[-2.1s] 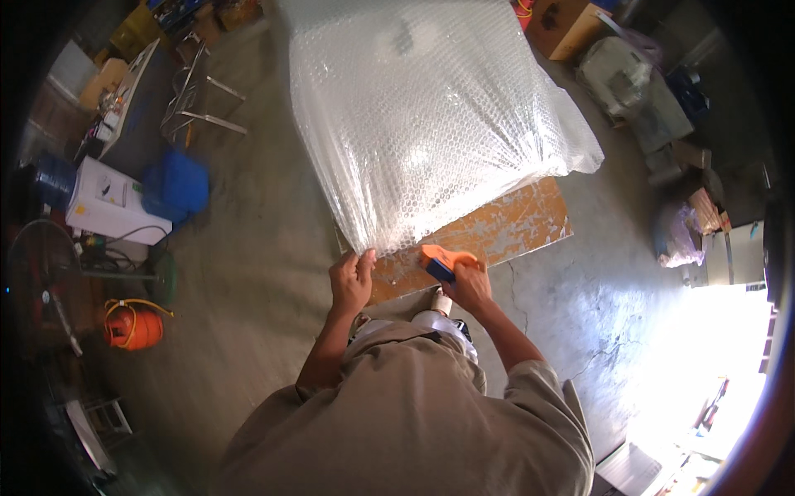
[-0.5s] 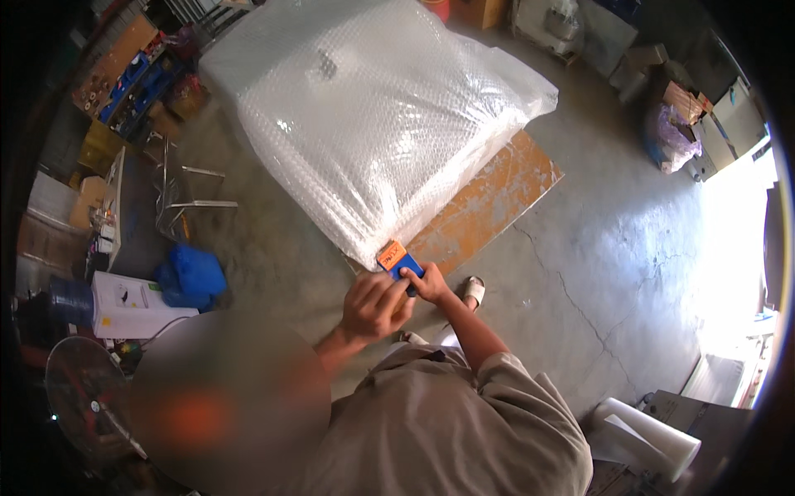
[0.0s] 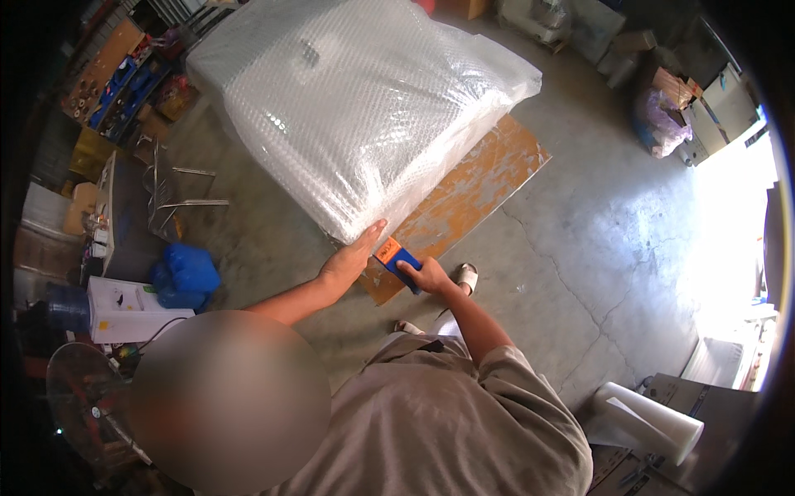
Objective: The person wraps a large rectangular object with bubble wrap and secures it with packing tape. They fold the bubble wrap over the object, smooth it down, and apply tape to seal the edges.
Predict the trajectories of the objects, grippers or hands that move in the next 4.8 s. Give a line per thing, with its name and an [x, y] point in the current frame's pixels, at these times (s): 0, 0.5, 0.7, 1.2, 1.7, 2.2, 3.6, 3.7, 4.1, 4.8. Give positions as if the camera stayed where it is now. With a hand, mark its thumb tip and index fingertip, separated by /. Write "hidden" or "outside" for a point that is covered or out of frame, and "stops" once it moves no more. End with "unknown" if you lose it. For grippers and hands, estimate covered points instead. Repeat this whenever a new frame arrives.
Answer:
orange and blue tape dispenser: [399, 260] [416, 277] [442, 258] [418, 199] [419, 226] [460, 174] [487, 252] [482, 255] [402, 305] [221, 210]
large bubble wrap sheet: [360, 109] [363, 107] [368, 97] [375, 102] [370, 96] [364, 96] [348, 80] stops
left hand: [362, 254]/[380, 227] [364, 260]/[380, 238] [366, 265]/[375, 241] [399, 284]/[392, 268] [391, 217]/[408, 188] [394, 222]/[408, 194] [436, 168]/[434, 125] [429, 166]/[420, 121] [332, 198]/[302, 153] [196, 267]/[198, 270]
right hand: [398, 263]/[409, 273] [421, 279]/[436, 284] [446, 263]/[447, 268] [424, 203]/[426, 218] [422, 224]/[429, 234] [467, 176]/[468, 198] [491, 245]/[497, 261] [487, 250]/[491, 265] [404, 298]/[413, 306] [217, 205]/[232, 216]

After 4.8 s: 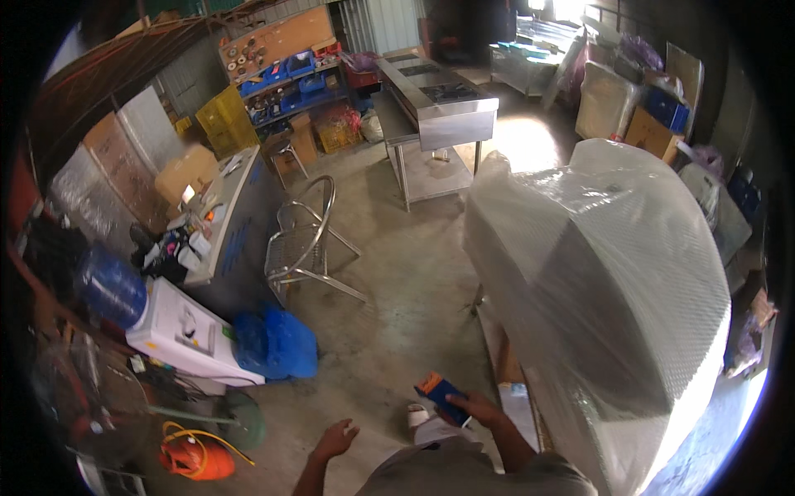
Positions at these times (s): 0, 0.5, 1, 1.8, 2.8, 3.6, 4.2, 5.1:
orange and blue tape dispenser: [443, 397] [397, 253] [453, 131] [470, 79] hidden hidden hidden hidden
large bubble wrap sheet: [602, 291] [602, 291] [602, 291] [602, 291] [605, 307] [600, 313] [590, 313] [589, 326]
left hand: [362, 428]/[353, 421] [350, 298]/[349, 294] [381, 183]/[384, 181] [481, 155]/[481, 160] [506, 165]/[502, 156] [481, 190]/[473, 187] [502, 179]/[509, 180] [592, 172]/[586, 184]
right hand: [449, 397]/[449, 407] [395, 267]/[398, 267] [448, 149]/[455, 149] [468, 96]/[473, 92] [495, 199]/[490, 204] [501, 222]/[493, 226] [477, 213]/[466, 218] [466, 218]/[464, 227]

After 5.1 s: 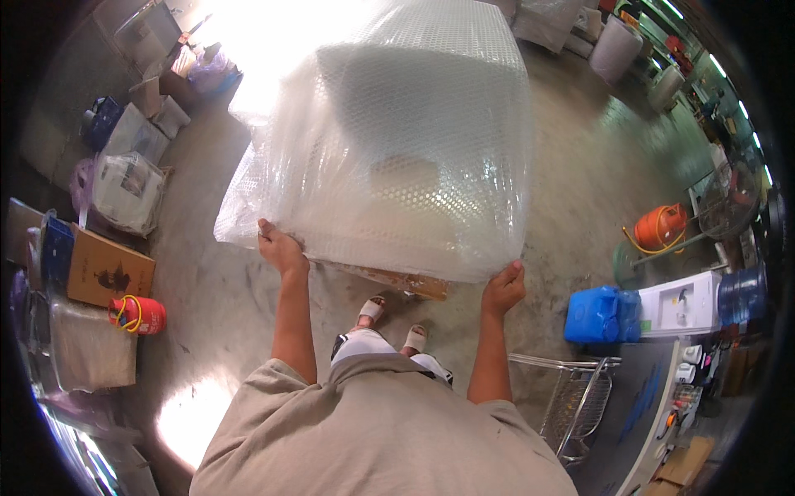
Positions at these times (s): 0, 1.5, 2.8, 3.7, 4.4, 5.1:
orange and blue tape dispenser: hidden outside [483, 301] [477, 306] [464, 299] [459, 295]
large bubble wrap sheet: [391, 149] [432, 189] [443, 83] [466, 103] [457, 144] [457, 144]
left hand: [260, 219]/[279, 223] [498, 253]/[508, 257] [496, 280]/[499, 278] [492, 276]/[497, 270] [487, 243]/[525, 243] [486, 267]/[508, 263]
right hand: [516, 261]/[504, 270] [478, 347]/[488, 349] [470, 329]/[474, 337] [474, 312]/[464, 325] [462, 307]/[461, 300] [456, 303]/[456, 292]

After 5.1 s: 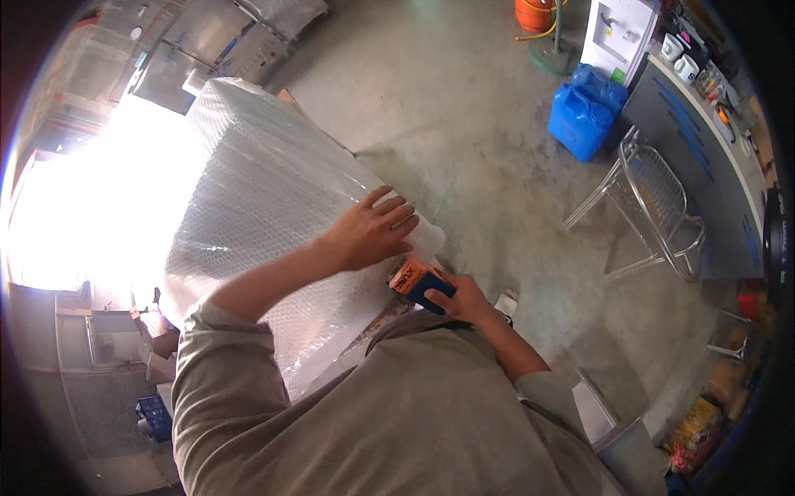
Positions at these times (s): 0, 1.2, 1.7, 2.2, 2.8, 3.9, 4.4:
orange and blue tape dispenser: [422, 284] [453, 310] [468, 340] [434, 319] [427, 271] [473, 304] [464, 355]
large bubble wrap sheet: [273, 217] [283, 240] [262, 279] [262, 279] [262, 279] [285, 235] [292, 253]
left hand: [402, 251]/[414, 226] [386, 287]/[409, 261] [440, 300]/[449, 298] [375, 266]/[382, 267] [382, 255]/[379, 222] [417, 274]/[423, 247] [435, 335]/[432, 311]
right hand: [424, 295]/[428, 277] [450, 308]/[473, 309] [473, 347]/[478, 342] [443, 333]/[453, 316] [430, 277]/[437, 268] [468, 304]/[489, 304] [469, 354]/[469, 359]

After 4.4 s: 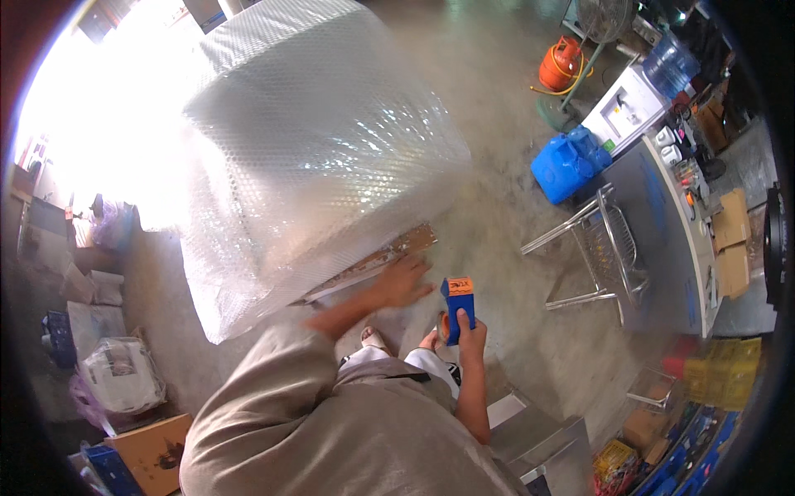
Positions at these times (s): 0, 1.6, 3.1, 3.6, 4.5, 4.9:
orange and blue tape dispenser: [458, 306] [398, 259] [348, 274] [357, 272] [359, 319] [309, 297]
large bubble wrap sheet: [311, 161] [287, 170] [255, 168] [247, 189] stops
left hand: [426, 286]/[425, 264] [288, 267]/[307, 281] [292, 271]/[305, 290] [341, 310]/[343, 296] [270, 282]/[243, 271] [257, 273]/[266, 283]
right hand: [458, 309]/[451, 318] [393, 255]/[416, 262] [347, 276]/[353, 289] [354, 282]/[360, 294] [351, 315]/[376, 321] [309, 306]/[318, 310]

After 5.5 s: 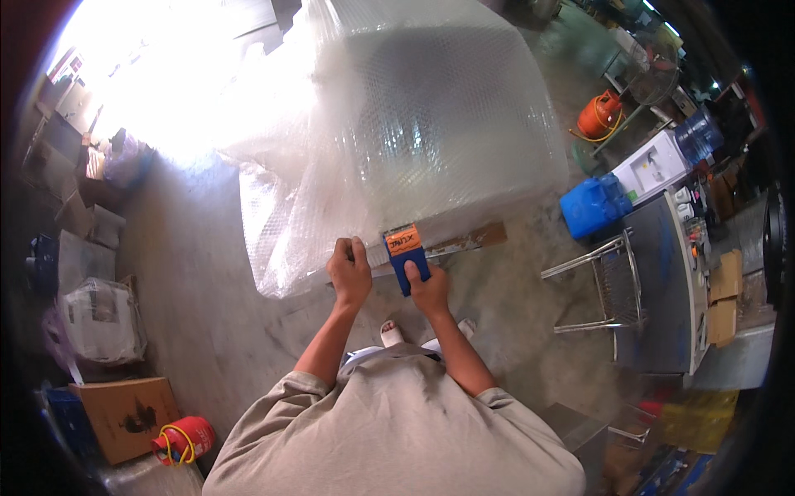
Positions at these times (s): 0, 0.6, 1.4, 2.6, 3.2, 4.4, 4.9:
orange and blue tape dispenser: [406, 257] [417, 280] [424, 254] [569, 205] [580, 184] [534, 295] [537, 300]
large bubble wrap sheet: [391, 136] [402, 128] [402, 128] [402, 128] [402, 128] [402, 128] [393, 111]
left hand: [357, 236]/[356, 251] [377, 254]/[403, 237] [387, 287]/[387, 264] [392, 255]/[363, 238] [556, 186]/[562, 158] [269, 76]/[238, 117] [242, 52]/[223, 66]
right hand: [407, 263]/[409, 268] [412, 277]/[425, 285] [422, 278]/[442, 256] [561, 216]/[578, 216] [578, 187]/[582, 192] [525, 286]/[532, 294] [511, 262]/[519, 273]

